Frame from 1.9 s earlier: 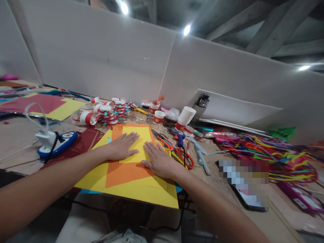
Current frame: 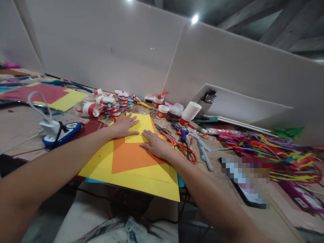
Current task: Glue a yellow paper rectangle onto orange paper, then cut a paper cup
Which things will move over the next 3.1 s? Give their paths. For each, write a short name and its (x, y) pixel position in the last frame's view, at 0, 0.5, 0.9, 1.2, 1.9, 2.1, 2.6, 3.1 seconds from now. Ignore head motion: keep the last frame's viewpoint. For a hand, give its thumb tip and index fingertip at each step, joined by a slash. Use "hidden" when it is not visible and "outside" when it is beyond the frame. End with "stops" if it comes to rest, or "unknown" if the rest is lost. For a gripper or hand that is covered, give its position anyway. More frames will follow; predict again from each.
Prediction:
blue hot glue gun: (182, 131) (182, 131) (182, 131) (182, 131) (182, 129) (189, 126) (189, 121) (180, 118)
left hand: (138, 132)/(140, 122) (138, 142)/(139, 137) (137, 140)/(139, 138) (136, 139)/(138, 136) (137, 132)/(136, 134) (137, 133)/(136, 134) (140, 133)/(138, 135) (165, 115)/(158, 121)
right hand: (140, 145)/(141, 133) (143, 144)/(142, 138) (144, 140)/(142, 141) (146, 137)/(145, 140) (182, 133)/(183, 133) (185, 132)/(187, 131) (185, 128)/(187, 125) (179, 128)/(178, 122)

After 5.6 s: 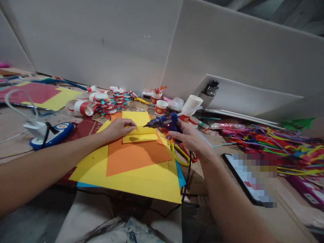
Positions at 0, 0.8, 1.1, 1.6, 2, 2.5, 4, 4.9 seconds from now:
small yellow paper rectangle: (139, 127) (138, 127) (137, 126) (136, 124) (136, 121) (136, 126) stops
blue hot glue gun: (167, 122) (165, 127) (153, 130) (146, 131) (139, 131) (153, 131) (167, 128) (164, 130)
left hand: (135, 128)/(136, 129) (134, 129)/(133, 129) (133, 130)/(133, 130) (131, 130)/(129, 133) stops
right hand: (168, 133)/(167, 125) (166, 136)/(168, 136) (154, 138)/(155, 135) (147, 139)/(148, 135) (141, 139)/(141, 133) (154, 139)/(154, 136) (169, 136)/(170, 134) (166, 138)/(168, 137)

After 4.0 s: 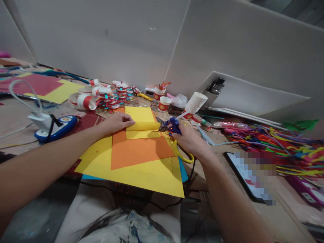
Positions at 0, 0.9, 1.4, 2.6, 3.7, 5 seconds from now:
blue hot glue gun: (171, 125) (168, 126) (162, 126) (150, 127) (162, 129) (168, 129)
right hand: (172, 133)/(173, 130) (170, 135)/(171, 134) (164, 135)/(166, 134) (152, 136)/(151, 134) (162, 137)/(164, 137) (170, 138)/(171, 138)

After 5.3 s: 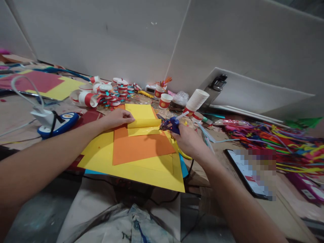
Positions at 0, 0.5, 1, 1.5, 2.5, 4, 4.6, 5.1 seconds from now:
blue hot glue gun: (171, 124) (172, 125) (172, 125) (155, 126) (148, 125) (165, 127) (170, 123) (174, 127)
right hand: (173, 133)/(175, 133) (175, 133)/(177, 133) (173, 132)/(176, 133) (156, 135)/(158, 133) (152, 134)/(153, 132) (166, 137)/(168, 135) (172, 131)/(172, 129) (176, 135)/(177, 135)

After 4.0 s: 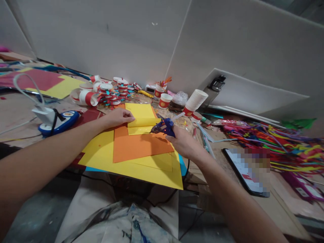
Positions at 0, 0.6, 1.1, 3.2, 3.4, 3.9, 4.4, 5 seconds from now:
blue hot glue gun: (165, 126) (169, 122) (173, 126) (185, 118) (178, 118) (185, 123) stops
left hand: (136, 120)/(132, 122) (136, 120)/(132, 122) (135, 120)/(132, 122) (139, 127)/(136, 125) (141, 126)/(139, 122) (142, 134)/(141, 117) (141, 128)/(141, 116) (139, 134)/(139, 119)
right hand: (165, 135)/(167, 134) (171, 130)/(171, 128) (175, 134)/(177, 134) (186, 121)/(188, 121) (173, 118)/(175, 115) (143, 142)/(147, 126) (142, 144)/(147, 126) (148, 150)/(148, 134)

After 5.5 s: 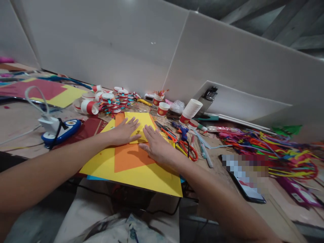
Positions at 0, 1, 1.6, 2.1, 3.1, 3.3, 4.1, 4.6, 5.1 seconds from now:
left hand: (141, 136)/(140, 124) (141, 142)/(140, 126) (150, 141)/(147, 128) (150, 141)/(148, 128) (151, 144)/(148, 128) (151, 144)/(147, 128) (147, 142)/(146, 126) (145, 143)/(147, 128) (145, 145)/(147, 128)
right hand: (139, 146)/(144, 131) (146, 153)/(151, 137) (147, 153)/(151, 137) (149, 150)/(154, 135) (150, 152)/(150, 141) (153, 146)/(153, 143) (153, 147)/(152, 142) (150, 151)/(147, 142) (155, 144)/(152, 137)

